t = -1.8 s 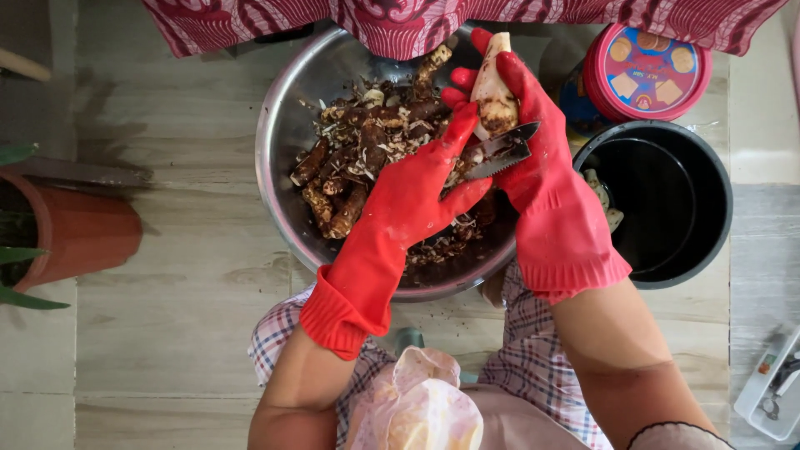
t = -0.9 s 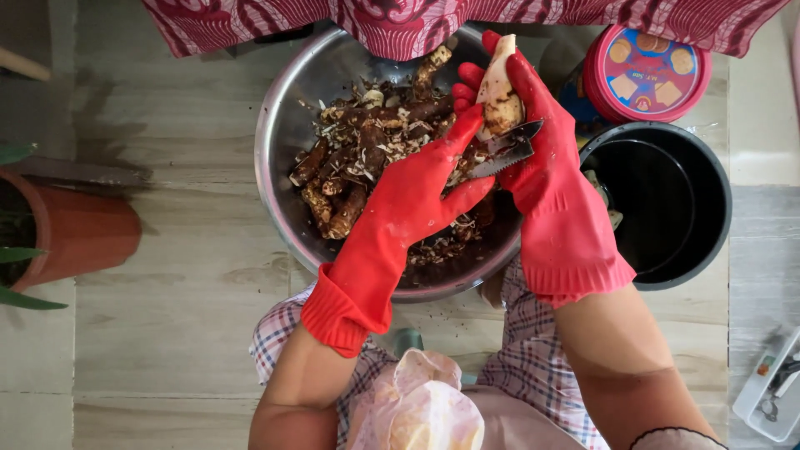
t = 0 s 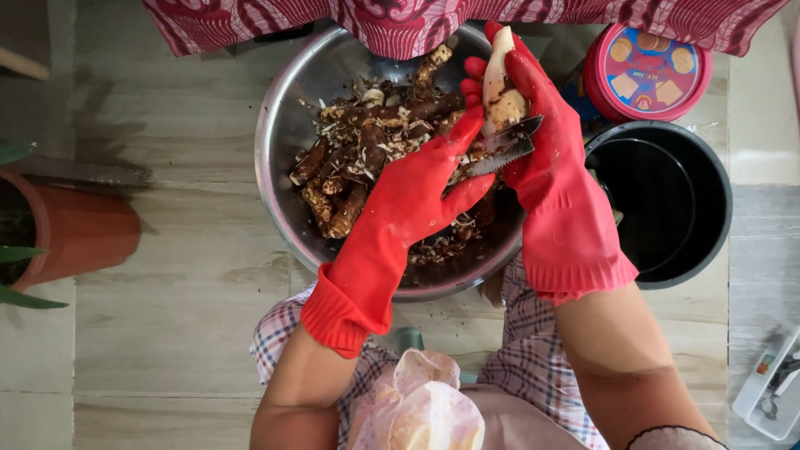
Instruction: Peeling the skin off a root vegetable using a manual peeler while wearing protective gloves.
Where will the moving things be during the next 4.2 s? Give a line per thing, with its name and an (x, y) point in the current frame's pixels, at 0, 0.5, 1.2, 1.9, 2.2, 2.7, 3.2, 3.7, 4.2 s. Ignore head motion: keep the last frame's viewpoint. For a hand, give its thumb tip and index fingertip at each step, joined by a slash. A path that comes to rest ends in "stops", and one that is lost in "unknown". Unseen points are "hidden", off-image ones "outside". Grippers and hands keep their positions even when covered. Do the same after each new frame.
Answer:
metal peeler with yellow handle: (499, 150) (501, 148) (488, 141) (486, 137) (465, 116) (490, 152) (465, 98) (500, 147) (487, 131)
peeled white root: (501, 87) (498, 94) (489, 96) (485, 92) (485, 106) (500, 92) (491, 107) (500, 93) (492, 90)
left hand: (485, 186)/(481, 116) (488, 182)/(479, 115) (474, 179)/(465, 117) (476, 172)/(460, 110) (469, 143)/(462, 111) (478, 185)/(476, 117) (470, 144)/(463, 104) (486, 181)/(474, 113) (483, 161)/(468, 108)
right hand: (519, 60)/(498, 34) (517, 66)/(492, 47) (495, 69)/(467, 45) (499, 60)/(469, 51) (500, 66)/(469, 60) (515, 56)/(468, 47) (509, 74)/(482, 58) (522, 66)/(499, 45) (523, 76)/(519, 61)

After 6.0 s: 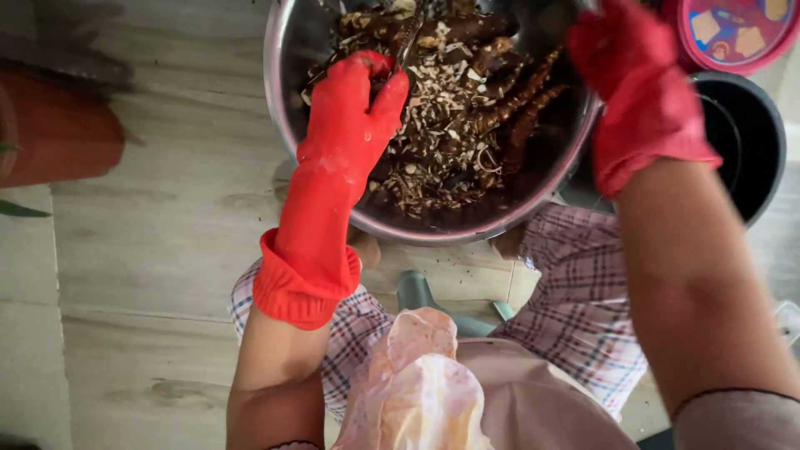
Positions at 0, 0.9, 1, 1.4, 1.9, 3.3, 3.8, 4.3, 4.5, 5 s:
metal peeler with yellow handle: (404, 53) (392, 83) (398, 79) (421, 31) outside outside outside (389, 4) (398, 41) (431, 70)
large brown tapered root: (522, 131) (522, 131) (511, 121) (486, 62) (471, 52) (492, 78) (488, 78) (509, 74) (506, 80) (543, 42)
left hand: (399, 85)/(389, 76) (390, 128)/(378, 80) (397, 122)/(388, 78) (408, 91)/(400, 29) (393, 32)/outside (452, 62)/outside (446, 47)/outside (392, 67)/outside (410, 88)/(347, 7) (408, 89)/(353, 35)
right hand: (600, 18)/(598, 12) (490, 145)/(507, 142) (480, 146)/(497, 143) (475, 92)/(471, 74) (474, 132)/(476, 42) (490, 162)/(491, 45) (484, 160)/(486, 42) (481, 151)/(508, 33) (488, 156)/(504, 36) (568, 4)/(512, 11)

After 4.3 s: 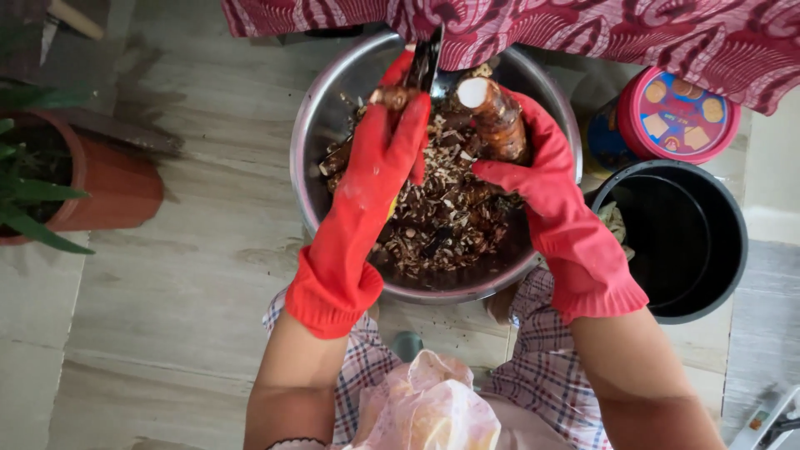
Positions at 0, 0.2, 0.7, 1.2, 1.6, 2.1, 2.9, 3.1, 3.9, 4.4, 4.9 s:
metal peeler with yellow handle: (422, 69) (423, 95) (441, 120) (448, 118) (463, 112) (482, 111) (484, 122) (493, 123) (520, 149) (408, 127) (442, 66)
large brown tapered root: (498, 122) (495, 128) (519, 108) (518, 109) (507, 117) (498, 126) (501, 127) (502, 125) (510, 137) (515, 99) (491, 108)
left hand: (422, 104)/(414, 64) (430, 124)/(390, 72) (425, 130)/(385, 95) (429, 128)/(422, 110) (484, 141)/(456, 78) (505, 179)/(468, 63) (511, 172)/(479, 87) (510, 170)/(484, 93) (517, 172)/(515, 120) (406, 153)/(404, 97) (417, 104)/(418, 72)
right hand: (477, 177)/(496, 97) (482, 182)/(494, 100) (536, 84)/(499, 87) (544, 88)/(508, 92) (524, 92)/(491, 101) (500, 106)/(479, 99) (506, 116)/(494, 103) (509, 112)/(497, 114) (526, 112)/(500, 113) (540, 81)/(498, 82) (519, 102)/(481, 97)

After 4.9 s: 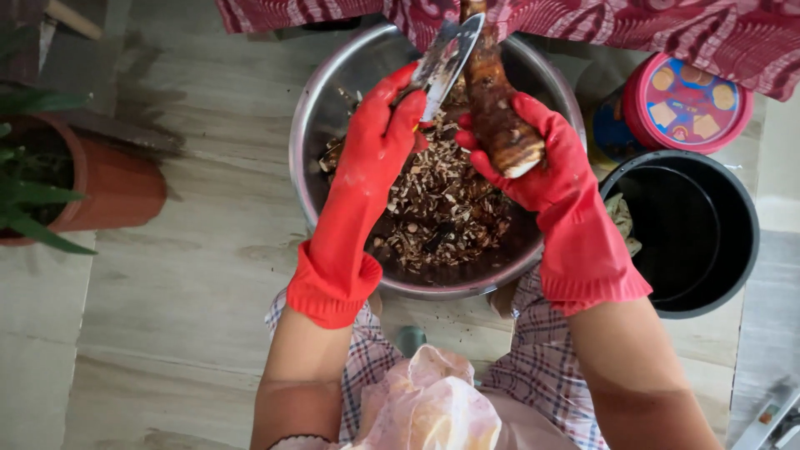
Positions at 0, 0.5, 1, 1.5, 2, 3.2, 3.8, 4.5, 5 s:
metal peeler with yellow handle: (444, 65) (444, 62) (497, 146) (505, 153) (473, 101) (455, 86) (477, 101) (517, 159) (454, 73)
large brown tapered root: (495, 106) (485, 129) (489, 110) (490, 106) (479, 116) (482, 111) (487, 105) (502, 101) (486, 111)
left hand: (419, 105)/(420, 72) (413, 82)/(417, 83) (467, 144)/(458, 139) (485, 162)/(479, 156) (458, 116)/(446, 111) (450, 101)/(439, 114) (459, 118)/(446, 132) (487, 162)/(470, 169) (432, 91)/(428, 101)
right hand: (523, 100)/(484, 96) (513, 114)/(459, 129) (517, 105)/(496, 115) (521, 106)/(494, 101) (504, 104)/(478, 123) (513, 103)/(470, 112) (511, 105)/(489, 105) (525, 93)/(482, 93) (514, 104)/(466, 107)

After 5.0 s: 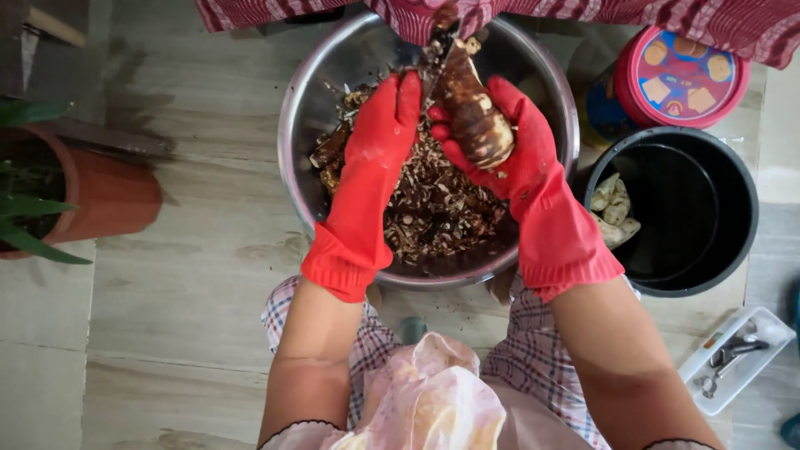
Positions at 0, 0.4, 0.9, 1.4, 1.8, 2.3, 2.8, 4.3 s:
metal peeler with yellow handle: (434, 65) (493, 140) (496, 143) (498, 146) (484, 125) (488, 136) (461, 91) (509, 159)
large brown tapered root: (469, 100) (480, 90) (479, 97) (484, 99) (479, 97) (481, 100) (470, 112) (490, 102)
left hand: (413, 84)/(411, 95) (459, 148)/(452, 150) (466, 145)/(455, 151) (471, 163)/(455, 156) (458, 137)/(448, 145) (461, 140)/(456, 151) (436, 106)/(431, 112) (475, 158)/(467, 166)
right hand: (497, 91)/(449, 98) (505, 83)/(465, 87) (499, 91)/(468, 93) (504, 85)/(465, 91) (498, 89)/(464, 89) (501, 87)/(463, 90) (489, 88)/(471, 89) (515, 80)/(478, 70)

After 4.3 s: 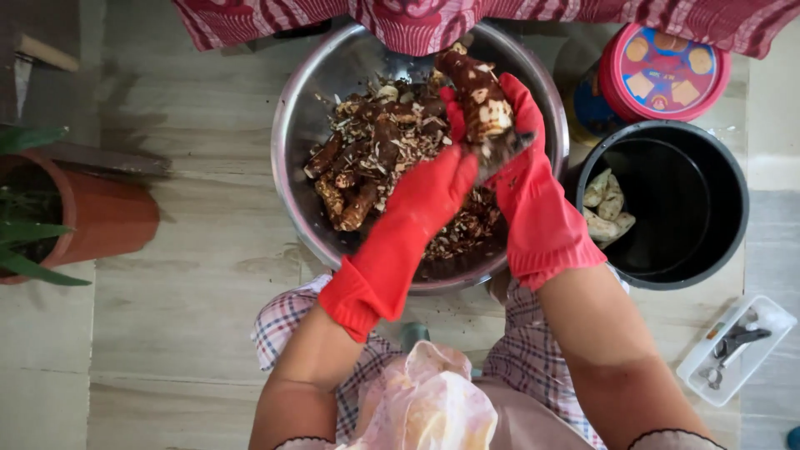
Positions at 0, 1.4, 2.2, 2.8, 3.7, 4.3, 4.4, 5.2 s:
metal peeler with yellow handle: (500, 154) (447, 90) (421, 76) (411, 46) (487, 131) (489, 144) (450, 87) (475, 128)
large brown tapered root: (480, 98) (462, 106) (485, 80) (470, 110) (461, 102) (468, 100) (464, 102) (466, 90)
left hand: (466, 154)/(460, 163) (428, 104)/(426, 121) (423, 119)/(417, 108) (401, 76)/(407, 79) (461, 136)/(459, 150) (454, 141)/(452, 166) (432, 107)/(432, 127) (455, 142)/(449, 160)
right hand: (504, 75)/(467, 66) (485, 90)/(466, 91) (516, 63)/(474, 66) (497, 85)/(451, 99) (502, 104)/(473, 118) (490, 97)/(474, 108) (484, 99)/(484, 116) (488, 85)/(479, 106)

